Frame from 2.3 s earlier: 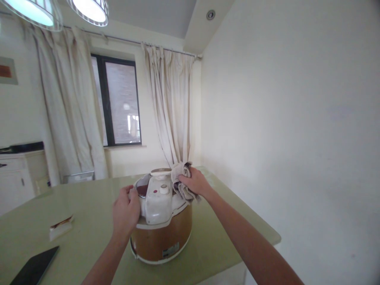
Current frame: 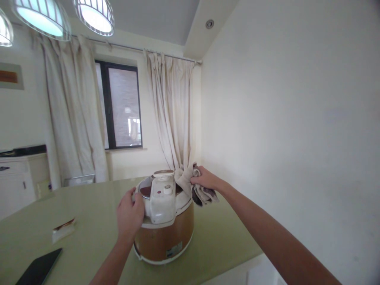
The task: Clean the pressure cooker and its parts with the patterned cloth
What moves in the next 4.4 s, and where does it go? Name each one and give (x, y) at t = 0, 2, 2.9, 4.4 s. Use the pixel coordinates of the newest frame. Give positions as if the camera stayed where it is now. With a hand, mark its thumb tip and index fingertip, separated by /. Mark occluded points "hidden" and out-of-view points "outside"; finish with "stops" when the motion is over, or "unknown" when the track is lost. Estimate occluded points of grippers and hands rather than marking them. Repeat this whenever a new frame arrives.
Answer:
patterned cloth: (194, 184) hidden (153, 197) (167, 166)

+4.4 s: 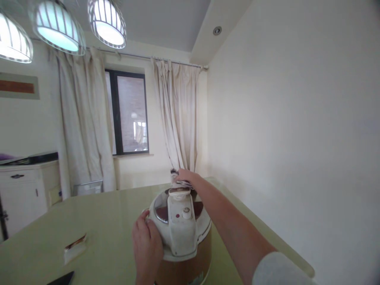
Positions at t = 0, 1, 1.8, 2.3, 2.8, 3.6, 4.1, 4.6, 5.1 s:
patterned cloth: (179, 180) (213, 224) (197, 194) (204, 233) (160, 236) (155, 231) (154, 215) (156, 202) (161, 231)
left hand: (149, 219)/(150, 212) (147, 218)/(148, 210) (146, 219)/(147, 210) (147, 218)/(148, 209) (128, 237)/(135, 220) (149, 240)/(139, 210) (146, 193)/(140, 184) (170, 182)/(169, 179) (169, 212)/(169, 205)
right hand: (173, 180)/(176, 177) (210, 218)/(208, 203) (192, 188)/(193, 187) (201, 233)/(197, 215) (137, 256)/(153, 221) (155, 214)/(152, 191) (159, 191)/(164, 178) (172, 188)/(173, 189) (175, 184)/(175, 191)

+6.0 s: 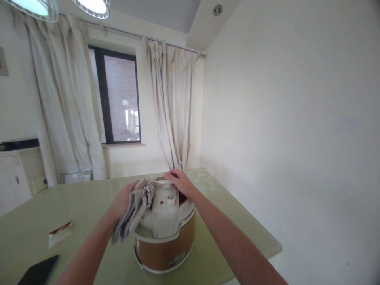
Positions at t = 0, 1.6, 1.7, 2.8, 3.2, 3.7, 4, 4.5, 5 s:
patterned cloth: (135, 208) (155, 217) (153, 214) (155, 219) (155, 221) (133, 195) (121, 213) (137, 216) (145, 217)
left hand: (148, 185)/(150, 190) (160, 199)/(158, 192) (161, 191)/(157, 190) (179, 237)/(186, 223) (159, 206)/(155, 197) (150, 182)/(144, 185) (136, 192)/(133, 192) (147, 190)/(144, 190) (152, 196)/(150, 193)

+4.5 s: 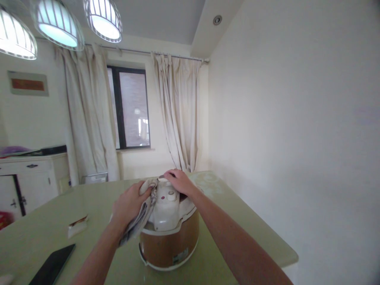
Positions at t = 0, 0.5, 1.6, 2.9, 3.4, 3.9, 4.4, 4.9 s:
patterned cloth: (141, 211) (148, 210) (148, 211) (132, 241) (168, 266) (136, 256) (161, 258) (140, 265)
left hand: (151, 186)/(148, 187) (154, 191)/(154, 190) (158, 187)/(158, 187) (142, 209)/(144, 207) (187, 255)/(186, 236) (140, 243)/(127, 226) (182, 265)/(194, 251) (145, 270)/(156, 250)
right hand: (163, 174)/(162, 176) (165, 174)/(164, 175) (163, 177)/(163, 175) (162, 177)/(163, 176) (162, 176)/(162, 175) (162, 176)/(161, 174) (162, 182)/(162, 174) (159, 182)/(162, 175)

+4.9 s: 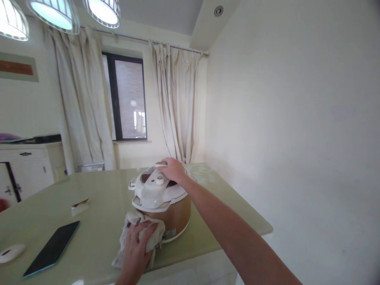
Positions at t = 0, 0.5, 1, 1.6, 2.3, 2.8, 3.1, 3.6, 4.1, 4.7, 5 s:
patterned cloth: (140, 236) (140, 223) (152, 227) (142, 224) (156, 232) (160, 201) (154, 198) (150, 240) (174, 182) (179, 170) (191, 177)
left hand: (144, 240)/(154, 225) (146, 227)/(143, 207) (171, 229)/(183, 216) (155, 229)/(169, 224) (177, 237)/(186, 225) (169, 196)/(175, 177) (182, 186)/(177, 177) (173, 248)/(181, 243) (185, 184)/(186, 164) (158, 162)/(159, 162) (159, 162)/(162, 161)
right hand: (157, 168)/(160, 162) (156, 164)/(160, 165) (155, 167)/(153, 163) (152, 166)/(153, 163) (158, 165)/(156, 162) (168, 153)/(162, 159) (176, 148)/(170, 154) (188, 205)/(185, 200) (169, 222)/(179, 196) (168, 173)/(174, 165) (185, 167)/(182, 168)

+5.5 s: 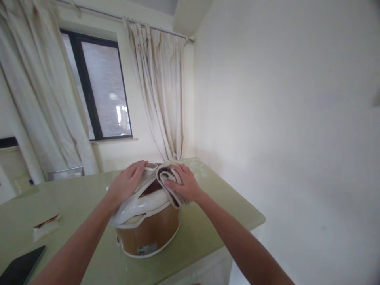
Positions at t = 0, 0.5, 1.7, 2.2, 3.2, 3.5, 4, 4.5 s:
patterned cloth: (172, 182) (170, 223) (177, 169) (171, 175) (172, 172) (172, 174) (171, 173) hidden
right hand: (165, 185)/(167, 170) (170, 220)/(177, 206) (167, 162)/(165, 160) (160, 169)/(158, 163) (161, 165)/(159, 162) (164, 169)/(162, 164) (162, 168)/(160, 161) unknown

